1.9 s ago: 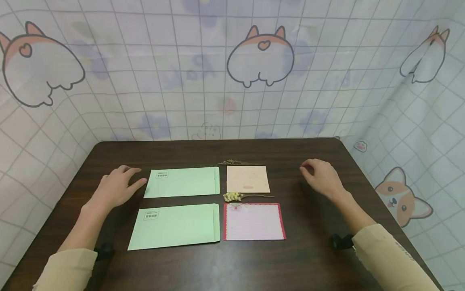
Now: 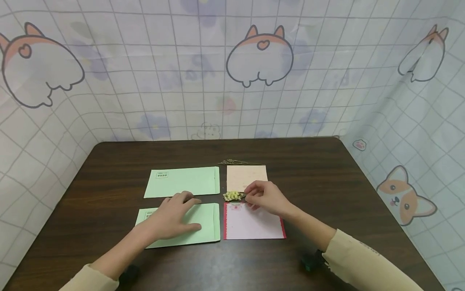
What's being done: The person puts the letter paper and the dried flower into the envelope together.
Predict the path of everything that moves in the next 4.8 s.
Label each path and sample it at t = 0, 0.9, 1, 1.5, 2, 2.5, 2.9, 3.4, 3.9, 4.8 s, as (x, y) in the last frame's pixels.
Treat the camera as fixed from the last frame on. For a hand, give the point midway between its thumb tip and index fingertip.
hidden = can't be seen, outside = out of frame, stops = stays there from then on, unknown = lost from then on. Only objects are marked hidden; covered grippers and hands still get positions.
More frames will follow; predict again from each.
left hand: (201, 211) (201, 221) (202, 220) (203, 218) (200, 217) stops
right hand: (244, 195) (220, 210) (219, 211) (216, 214) (213, 211) (221, 208) (237, 204) (257, 202) (272, 203) (274, 205)

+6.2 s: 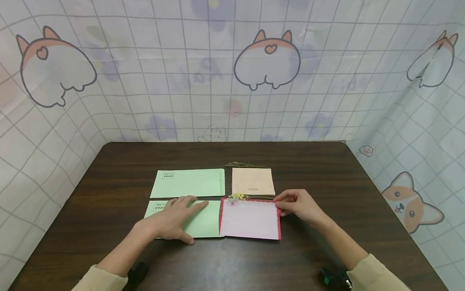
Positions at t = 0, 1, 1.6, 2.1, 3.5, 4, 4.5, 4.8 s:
pink letter paper with red border: (250, 219) (242, 220) (234, 220) (230, 219) (225, 219) (224, 219) stops
right hand: (272, 202) (261, 202) (253, 203) (246, 204) (232, 200) (230, 200) (227, 201) (226, 202)

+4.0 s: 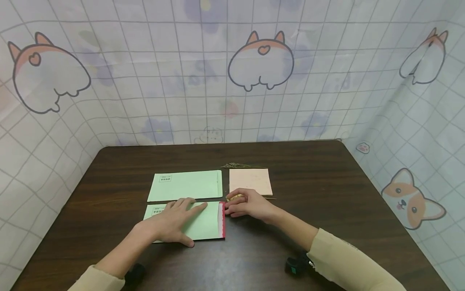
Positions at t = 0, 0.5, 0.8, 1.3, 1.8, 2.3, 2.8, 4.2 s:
right hand: (227, 201) (224, 202) (224, 203) (224, 204) (244, 199) (265, 194) (272, 196) (269, 198)

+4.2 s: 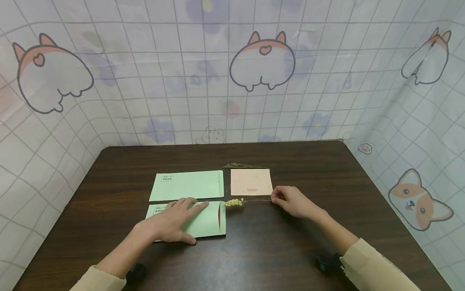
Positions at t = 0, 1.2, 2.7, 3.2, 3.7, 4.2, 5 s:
yellow dried flower sprig: (239, 202) (230, 211) (228, 213) (226, 213) (225, 213) hidden hidden
right hand: (270, 198) (259, 202) (235, 207) (230, 208) (227, 209) stops

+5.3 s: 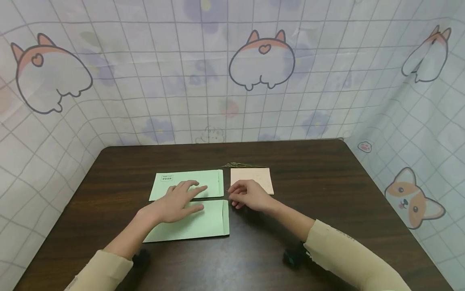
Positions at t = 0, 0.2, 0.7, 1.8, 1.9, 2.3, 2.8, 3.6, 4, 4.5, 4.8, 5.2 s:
left hand: (206, 194) (201, 186) (203, 181) stops
right hand: (229, 194) (228, 185) (223, 178) (215, 177) (215, 177) (216, 176) (220, 173) (226, 175) (246, 171) (263, 169) stops

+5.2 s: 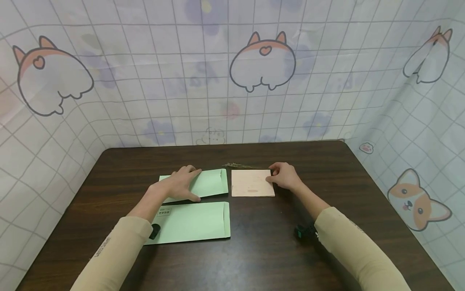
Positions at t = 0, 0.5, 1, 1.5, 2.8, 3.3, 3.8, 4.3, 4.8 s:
peach letter paper: (252, 183) (253, 184) (254, 182) (250, 175) (241, 179) (240, 181) (238, 181) (235, 181) (232, 181)
right hand: (266, 172) (268, 173) (271, 169) (269, 164) (259, 167) (257, 169) (252, 167) (249, 170) unknown

